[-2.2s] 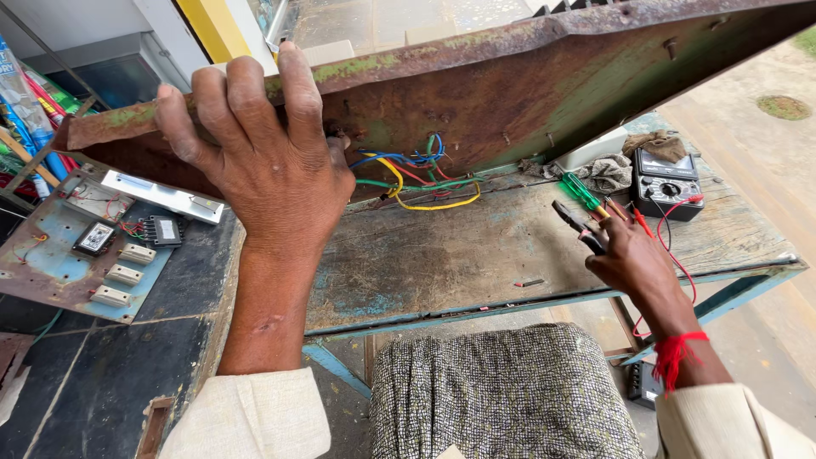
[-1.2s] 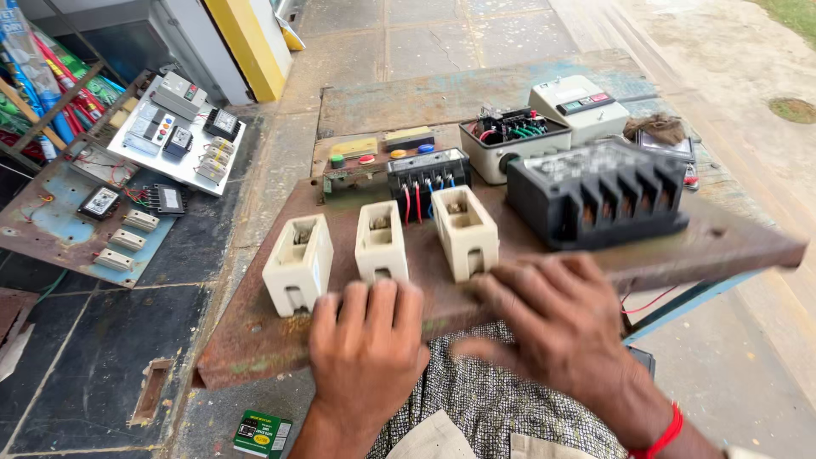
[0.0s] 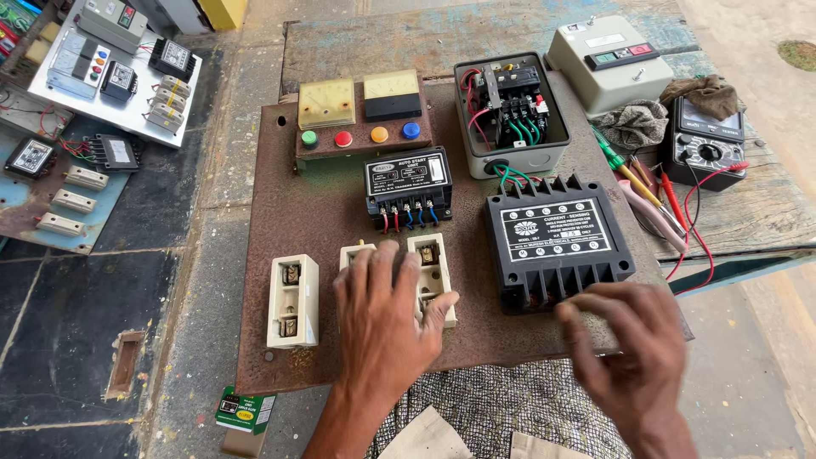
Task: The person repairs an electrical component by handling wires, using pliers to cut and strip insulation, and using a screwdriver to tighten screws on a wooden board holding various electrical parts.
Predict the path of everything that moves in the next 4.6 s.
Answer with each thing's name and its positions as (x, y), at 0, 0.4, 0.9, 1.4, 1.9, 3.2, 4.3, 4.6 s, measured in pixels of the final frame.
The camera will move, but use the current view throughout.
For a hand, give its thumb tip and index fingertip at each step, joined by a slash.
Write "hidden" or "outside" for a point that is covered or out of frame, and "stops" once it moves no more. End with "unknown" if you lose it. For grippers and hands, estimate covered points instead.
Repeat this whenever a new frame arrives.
rusty electrical control panel board: (440, 223) (445, 227) (431, 216) (411, 223) (411, 231) (393, 209) (414, 171) (430, 181)
left hand: (455, 295)/(415, 259) (456, 209)/(379, 152) (446, 209)/(396, 146) (412, 214)/(377, 144) (419, 192)/(382, 150) (395, 181)/(405, 139) (418, 191)/(442, 93) (418, 188)/(443, 100)
right hand: (562, 311)/(571, 301) (640, 268)/(653, 253) (621, 286)/(612, 272) (555, 330)/(573, 308) (570, 277)/(573, 287) (383, 348)/(380, 348) (498, 297)/(579, 250) (498, 314)/(576, 245)

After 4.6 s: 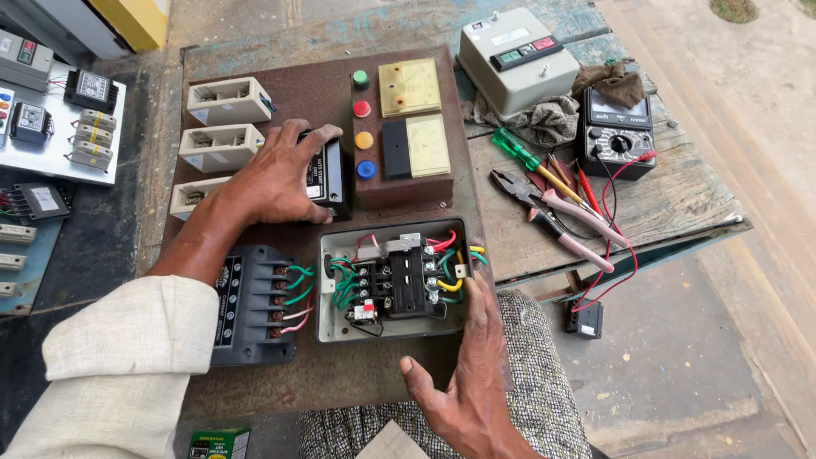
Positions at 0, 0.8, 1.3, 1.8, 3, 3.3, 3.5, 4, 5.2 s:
rusty electrical control panel board: (325, 223) (318, 235) (316, 250) (306, 257) (276, 232) (274, 245) (284, 244) (285, 237) (91, 344)
left hand: (325, 224)/(337, 127) (364, 272)/(332, 243) (278, 317)/(189, 259) (251, 270)/(180, 256) (222, 224)/(173, 189) (394, 334)/(349, 248) (375, 321)/(313, 244) (403, 369)/(375, 290) (214, 424)/(178, 352)
right hand: (407, 362)/(477, 279) (484, 292)/(495, 275) (485, 298)/(472, 293) (483, 303)/(478, 291) (405, 363)/(409, 339) (456, 248)/(467, 228) (441, 243)/(445, 228) (432, 206)/(430, 208) (321, 201)/(300, 209)

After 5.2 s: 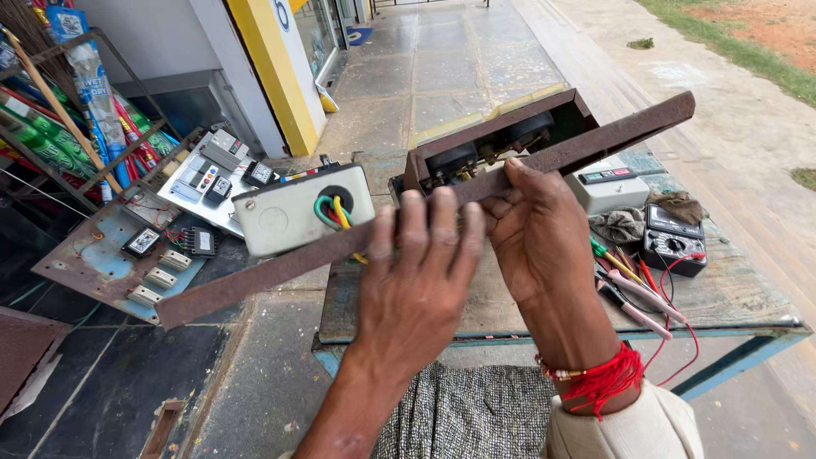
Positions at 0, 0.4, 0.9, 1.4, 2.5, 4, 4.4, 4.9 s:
rusty electrical control panel board: (427, 198) (378, 145) (392, 130) (395, 115) (390, 100) (392, 102) (397, 106) (396, 110)
pink-handled pliers: (627, 297) (627, 297) (599, 269) (520, 244) (437, 150) (417, 154) (417, 159) (423, 164)
left hand: (450, 247)/(460, 200) (421, 156)/(431, 109) (422, 110)/(422, 105) (401, 80)/(401, 70) (375, 79)/(372, 28) (359, 89)/(364, 40) (366, 90)/(370, 44) (370, 98)/(373, 49)
right hand: (518, 159)/(511, 160) (506, 196)/(511, 181) (578, 265)/(593, 254) (506, 237)/(501, 239) (446, 203)/(436, 162) (442, 194)/(394, 173) (430, 199)/(389, 180) (449, 192)/(392, 185)

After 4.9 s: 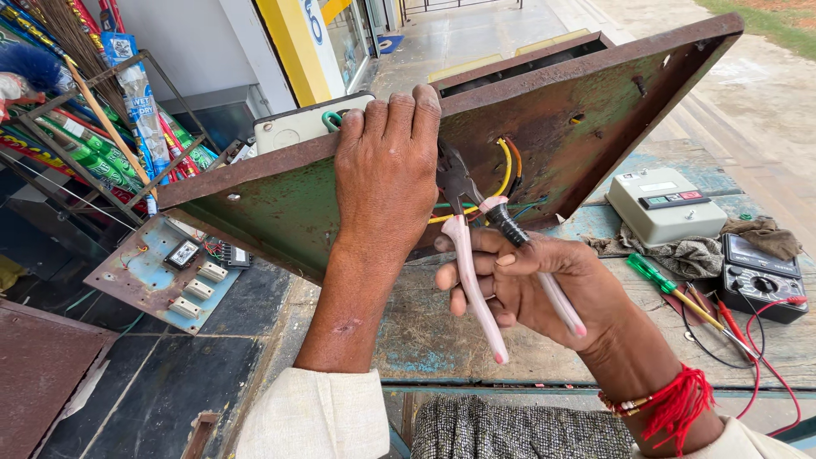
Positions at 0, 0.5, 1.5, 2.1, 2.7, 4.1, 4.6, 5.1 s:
rusty electrical control panel board: (446, 153) (451, 157) (444, 157) (452, 163) (450, 188) (464, 199) stops
pink-handled pliers: (487, 232) (470, 226) (474, 235) (483, 246) (498, 273) (487, 282) (496, 306) (501, 302)
left hand: (417, 140)/(422, 87) (419, 139)/(426, 87) (412, 138)/(418, 82) (417, 149)/(421, 94) (432, 174)/(428, 122) (444, 188)/(441, 133) stops
right hand: (514, 258)/(441, 240) (474, 277)/(470, 246) (483, 279)/(442, 243) (500, 287)/(446, 256) (475, 315)/(477, 279) (504, 337)/(468, 308) (516, 363)/(468, 303) (530, 342)/(458, 303)

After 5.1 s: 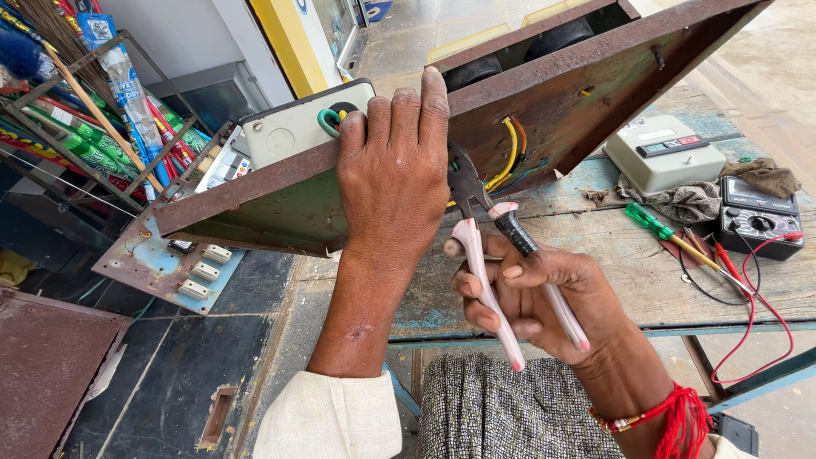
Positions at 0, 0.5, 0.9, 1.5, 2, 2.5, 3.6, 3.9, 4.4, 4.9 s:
pink-handled pliers: (495, 236) (490, 242) (498, 233) (488, 242) (497, 242) (496, 252) (502, 238) (498, 231) (486, 227) (490, 238)
left hand: (429, 130)/(425, 69) (428, 127)/(425, 70) (430, 122)/(427, 68) (428, 120)/(427, 61) (432, 118)/(430, 59) (426, 112)/(426, 51) (427, 115)/(425, 52) (419, 110)/(418, 49) (425, 109)/(425, 50) (432, 119)/(429, 63)
right hand: (524, 270)/(452, 242) (446, 297)/(447, 253) (456, 285)/(460, 247) (465, 298)/(451, 267) (475, 299)/(457, 268) (526, 298)/(449, 266) (489, 294)/(455, 272) (500, 286)/(511, 248) (516, 271)/(451, 237) (479, 276)/(481, 234)

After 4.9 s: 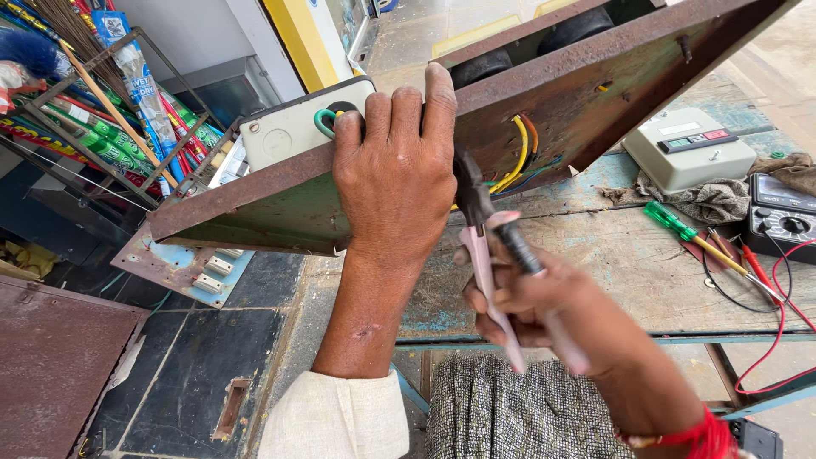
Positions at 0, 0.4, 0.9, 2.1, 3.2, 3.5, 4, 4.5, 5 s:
pink-handled pliers: (497, 242) (491, 224) (496, 227) (506, 237) (497, 238) (487, 225) (513, 247) (502, 240) (508, 238)
right hand: (485, 284)/(488, 238) (494, 286)/(509, 236) (491, 284)/(508, 234) (484, 278)/(471, 252) (511, 276)/(451, 257) (490, 297)/(492, 258) (544, 294)/(476, 255) (548, 278)/(465, 250) (482, 288)/(474, 254)

